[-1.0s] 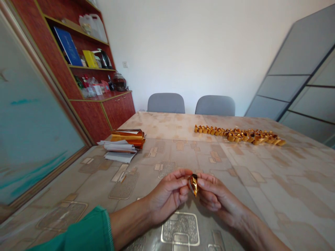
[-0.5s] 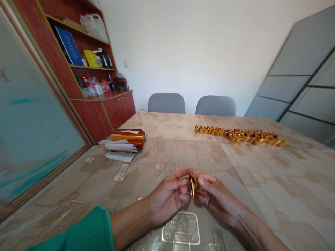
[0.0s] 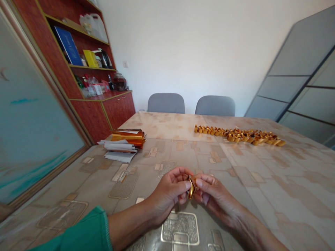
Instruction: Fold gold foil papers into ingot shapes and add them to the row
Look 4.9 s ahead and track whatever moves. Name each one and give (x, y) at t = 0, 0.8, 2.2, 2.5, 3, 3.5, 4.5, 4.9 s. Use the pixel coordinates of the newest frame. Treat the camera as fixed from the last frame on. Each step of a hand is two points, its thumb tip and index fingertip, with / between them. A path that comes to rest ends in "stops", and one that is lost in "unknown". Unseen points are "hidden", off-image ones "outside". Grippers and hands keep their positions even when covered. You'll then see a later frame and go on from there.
folded gold foil ingot: (192, 186) (190, 186) (191, 186) (189, 187) (192, 180) (188, 185) (190, 177) (192, 182)
left hand: (195, 185)/(192, 177) (195, 182)/(191, 180) (189, 182)/(189, 175) (190, 182)/(187, 177) (189, 178)/(190, 170) (193, 181)/(191, 176) (184, 179)/(188, 170) (188, 181)/(192, 173)
right hand: (196, 181)/(193, 185) (195, 182)/(192, 186) (197, 183)/(195, 186) (194, 184)/(193, 187) (199, 178)/(197, 181) (196, 181)/(195, 185) (203, 188)/(195, 192) (200, 186)/(197, 188)

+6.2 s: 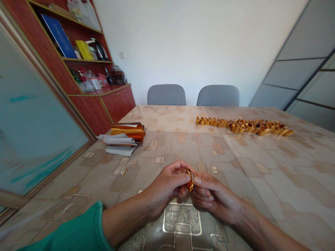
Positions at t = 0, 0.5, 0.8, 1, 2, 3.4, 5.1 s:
folded gold foil ingot: (189, 181) (191, 180) (190, 182) (189, 182) (189, 177) (192, 169) hidden
left hand: (196, 176)/(193, 174) (194, 174)/(194, 173) (197, 181)/(192, 174) (199, 183)/(192, 175) (193, 174)/(188, 170) (194, 174)/(186, 166) (125, 135)/(130, 137)
right hand: (195, 179)/(197, 186) (196, 178)/(199, 186) (194, 180)/(194, 185) (193, 181)/(194, 185) (195, 178)/(194, 182) (192, 176)/(190, 172) (222, 134)/(221, 134)

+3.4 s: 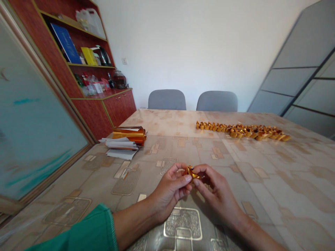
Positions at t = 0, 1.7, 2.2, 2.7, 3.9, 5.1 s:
folded gold foil ingot: (193, 173) hidden (229, 134) stops
gold foil paper sheet: hidden (132, 136) (130, 137) hidden (192, 158) (194, 190)
left hand: (194, 178)/(186, 170) (126, 138)/(131, 141) (127, 144)/(132, 144) unknown
right hand: (192, 180)/(191, 176) (221, 139)/(220, 139) (199, 153)/(196, 155) (182, 155)/(180, 154) (202, 157)/(205, 155) (211, 192)/(209, 200)

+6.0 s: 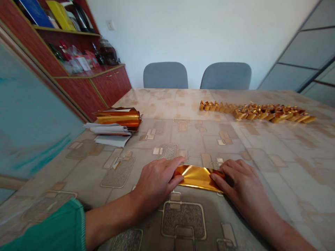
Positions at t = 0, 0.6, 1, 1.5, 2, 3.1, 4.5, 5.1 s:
gold foil paper sheet: (199, 177) (201, 177) (202, 177) (203, 175) (204, 179) (202, 178) (202, 192) (199, 200)
left hand: (181, 176)/(183, 162) (186, 180)/(193, 175) (194, 189)/(206, 187) (193, 187)/(206, 185) (192, 186)/(205, 186) (186, 192)/(189, 187) (189, 202)/(184, 204) (177, 203)/(176, 200)
right hand: (213, 174)/(218, 181) (213, 175)/(219, 180) (215, 173)/(219, 174) (204, 207)/(200, 184) (230, 222)/(222, 199) (205, 212)/(198, 191) (195, 206)/(195, 209) (200, 213)/(198, 226)

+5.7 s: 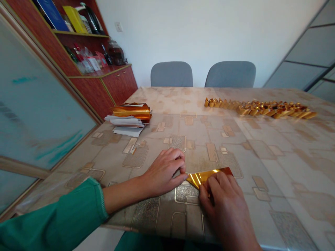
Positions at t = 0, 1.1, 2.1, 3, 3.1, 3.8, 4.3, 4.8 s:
gold foil paper sheet: (204, 178) (205, 178) (210, 175) (212, 182) stops
left hand: (186, 176)/(183, 174) (184, 174)/(181, 175) (194, 193)/(199, 186) (188, 212)/(206, 197) (187, 210)/(206, 198) (187, 213)/(204, 197) (189, 216)/(205, 198) (187, 218)/(203, 197)
right hand: (207, 184)/(205, 194) (206, 182)/(206, 193) (202, 183)/(198, 177) (228, 194)/(221, 185) (230, 184)/(225, 174) (232, 187)/(230, 192) (232, 185)/(229, 191) (234, 177)/(230, 180)

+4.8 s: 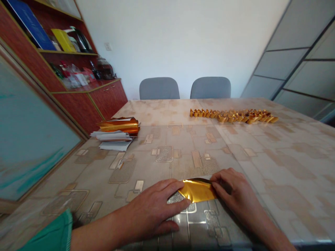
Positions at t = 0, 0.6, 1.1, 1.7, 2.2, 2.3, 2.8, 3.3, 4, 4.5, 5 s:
gold foil paper sheet: (198, 190) (193, 202) (196, 210) (191, 209) (182, 197) (182, 196) (181, 192) (179, 189) (178, 190) (181, 187) (181, 187)
left hand: (176, 229)/(190, 204) (175, 222)/(183, 204) (176, 204)/(188, 199) (176, 204)/(183, 196) (179, 199)/(185, 199) (177, 224)/(180, 216) (167, 196)/(166, 203) (163, 206)/(163, 211) (159, 202)/(160, 205) (174, 213)/(178, 209) (163, 226)/(176, 209)
right hand: (215, 181)/(213, 184) (204, 236)/(192, 227) (182, 175)/(181, 176) (181, 165)/(182, 169) (192, 221)/(180, 203) (192, 213)/(180, 204) (192, 206)/(180, 194) (183, 197)/(181, 201) (185, 194)/(184, 199) (183, 195)/(187, 199) (185, 197)/(184, 196)

